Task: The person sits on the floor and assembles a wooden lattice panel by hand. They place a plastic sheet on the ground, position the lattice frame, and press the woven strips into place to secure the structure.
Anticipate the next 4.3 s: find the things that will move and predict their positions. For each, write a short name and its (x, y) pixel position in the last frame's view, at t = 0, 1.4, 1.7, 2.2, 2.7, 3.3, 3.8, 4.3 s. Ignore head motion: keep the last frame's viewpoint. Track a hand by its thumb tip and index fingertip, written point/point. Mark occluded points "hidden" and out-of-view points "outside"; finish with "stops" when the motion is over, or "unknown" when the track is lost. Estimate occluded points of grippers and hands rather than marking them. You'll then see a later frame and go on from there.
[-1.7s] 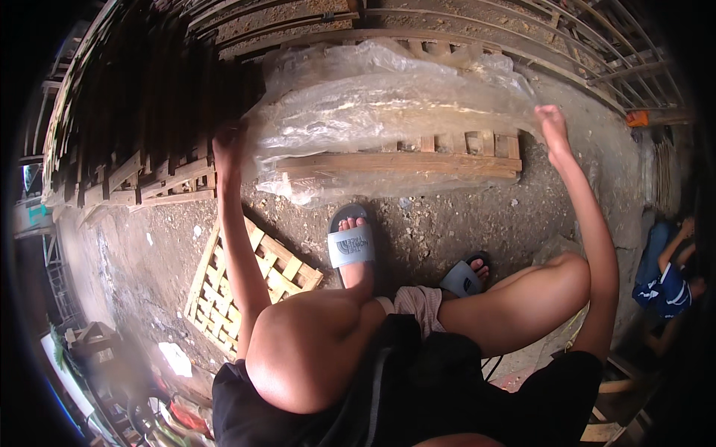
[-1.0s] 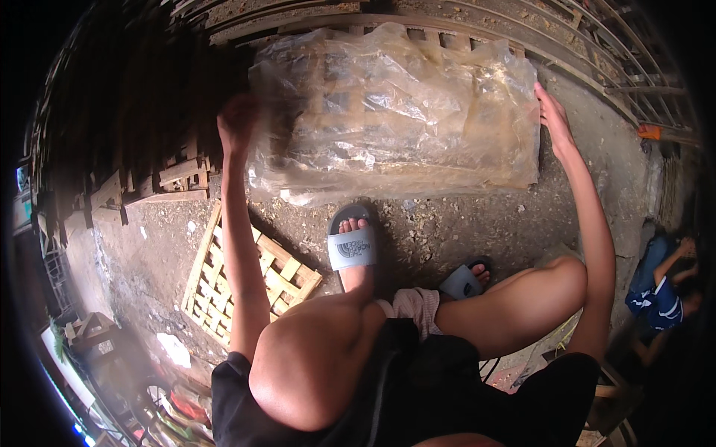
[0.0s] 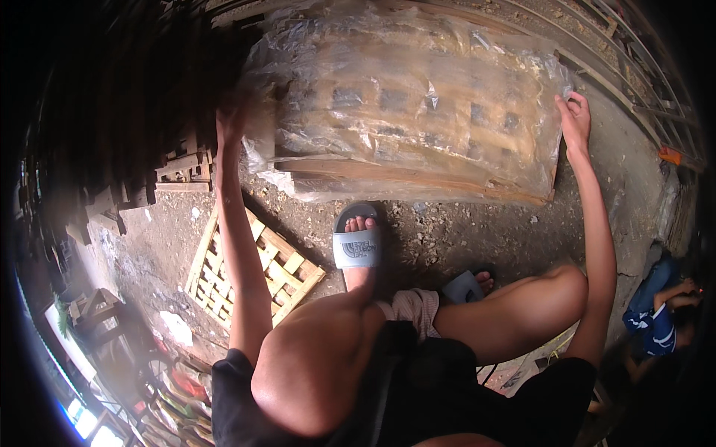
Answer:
clear plastic sheet: (403, 98) (407, 98) (398, 106) (389, 106) (388, 110) (411, 103) (425, 107) (424, 98)
left hand: (248, 101)/(244, 93) (430, 83)/(423, 41) (359, 106)/(359, 69) (357, 118)/(350, 82) (396, 128)/(387, 85) (395, 99)/(385, 60) (386, 96)/(372, 56) (378, 96)/(364, 56)
right hand: (557, 94)/(564, 92) (481, 89)/(494, 61) (441, 138)/(448, 96) (451, 141)/(455, 100) (451, 138)/(454, 100) (556, 134)/(571, 133) (476, 100)/(500, 80) (454, 59)/(476, 30)

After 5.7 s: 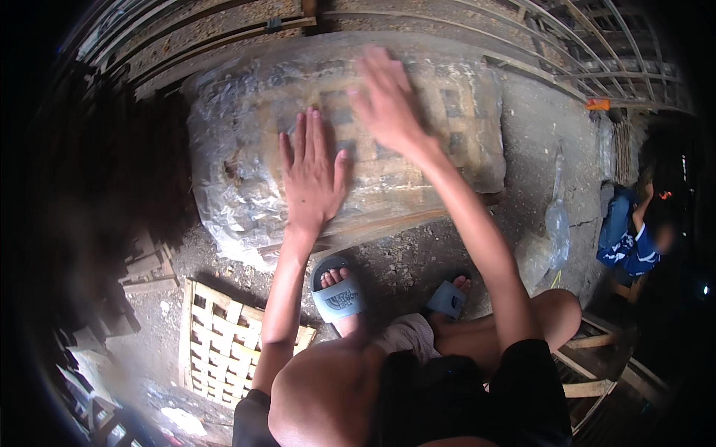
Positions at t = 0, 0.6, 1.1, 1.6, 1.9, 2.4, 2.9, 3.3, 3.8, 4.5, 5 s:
clear plastic sheet: (347, 140) (348, 137) (342, 145) (347, 151) (339, 156) (325, 147) (335, 138) (324, 143) (329, 160) (359, 157) (358, 142)
left hand: (345, 149)/(315, 112) (349, 148)/(313, 110) (230, 203)/(203, 183) (260, 228)/(234, 207) (352, 205)/(327, 165) (243, 189)/(207, 168) (256, 80)/(245, 56) (380, 112)/(364, 73) (312, 158)/(284, 123) (349, 164)/(336, 126) unknown
right hand: (362, 86)/(376, 53) (501, 98)/(513, 94) (412, 131)/(426, 101) (407, 125)/(421, 94) (409, 124)/(423, 93) (411, 125)/(424, 95) (415, 128)/(426, 98) (409, 130)/(422, 99) (380, 133)/(392, 92) (406, 130)/(421, 96) (509, 125)/(523, 121)

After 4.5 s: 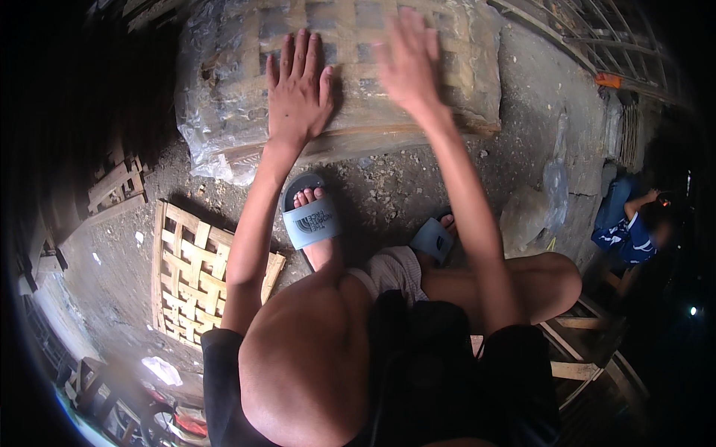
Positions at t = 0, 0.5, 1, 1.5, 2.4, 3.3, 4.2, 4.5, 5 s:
clear plastic sheet: (341, 65) (347, 62) (339, 49) (311, 44) (284, 55) (311, 49) (347, 59) (351, 60) (353, 62)
right hand: (394, 43)/(413, 15) (508, 57)/(525, 60) (474, 11)/(489, 4) (240, 38)/(230, 12) (199, 24)/outside (227, 34)/(236, 6) (366, 54)/(395, 24) (481, 71)/(508, 69) (466, 75)/(490, 71)

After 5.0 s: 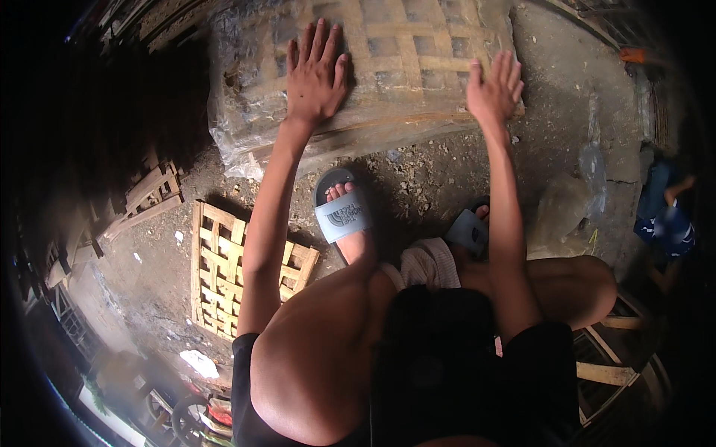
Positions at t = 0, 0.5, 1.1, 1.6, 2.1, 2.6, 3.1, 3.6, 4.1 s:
clear plastic sheet: (364, 58) (362, 57) (358, 51) (334, 48) (350, 51) (352, 48) (356, 48) (372, 43) (355, 47)
left hand: (344, 56)/(340, 23) (344, 57)/(339, 24) (349, 56)/(337, 23) (355, 61)/(339, 28) (362, 61)/(339, 25) (313, 69)/(298, 38) (353, 79)/(337, 41) (278, 52)/(251, 35) (234, 22)/(208, 22)
right hand: (478, 58)/(504, 51) (437, 37)/(464, 20) (369, 4)/outside (331, 8)/outside (488, 14)/outside (441, 47)/(459, 20) (429, 42)/(449, 15) (437, 42)/(459, 17) (434, 41)/(455, 14)

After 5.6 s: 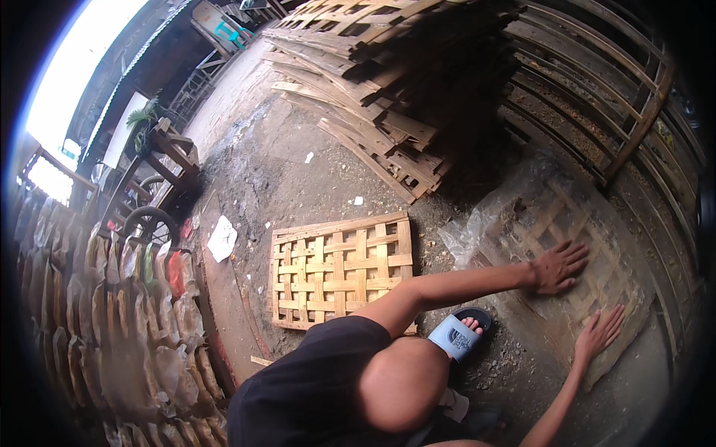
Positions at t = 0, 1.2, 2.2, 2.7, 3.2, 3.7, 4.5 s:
clear plastic sheet: (557, 263) (563, 273) (569, 279) (565, 277) (567, 281) (571, 272) (563, 263)
left hand: (573, 271)/(585, 250) (571, 268)/(579, 240) (568, 268)/(578, 242) (568, 261)/(579, 236) (569, 265)/(581, 239) (571, 270)/(583, 250) (538, 240)/(551, 219)
right hand: (601, 312)/(621, 303) (627, 348)/(640, 347) (581, 254)/(599, 242) (624, 361)/(631, 372) (606, 393)/(593, 406) (591, 257)/(611, 250) (589, 298)/(612, 291)

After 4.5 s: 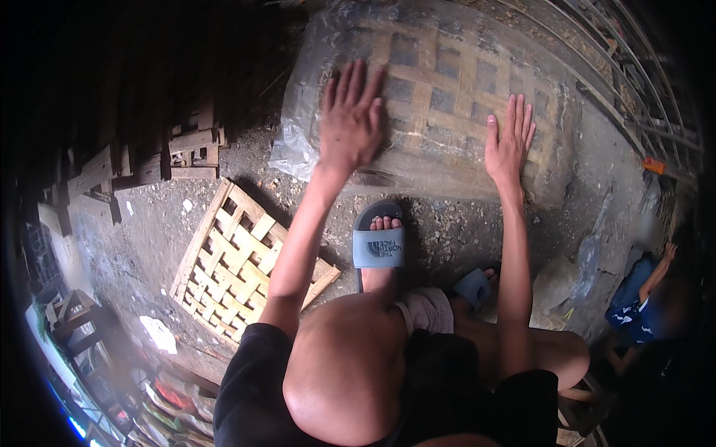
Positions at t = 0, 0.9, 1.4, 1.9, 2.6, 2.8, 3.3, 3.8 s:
clear plastic sheet: (431, 98) (445, 104) (434, 112) (442, 107) (435, 107) (435, 108) (480, 119) (542, 146)
left hand: (379, 99)/(380, 64) (355, 119)/(331, 76) (435, 103)/(432, 67) (441, 100)/(440, 64) unknown
right hand: (491, 118)/(514, 96) (494, 115)/(517, 96) (501, 135)/(527, 120) (455, 75)/(470, 46) (493, 71)/(504, 48) (562, 105)/(570, 91) (601, 236)/(603, 236) (475, 300)/(474, 285)

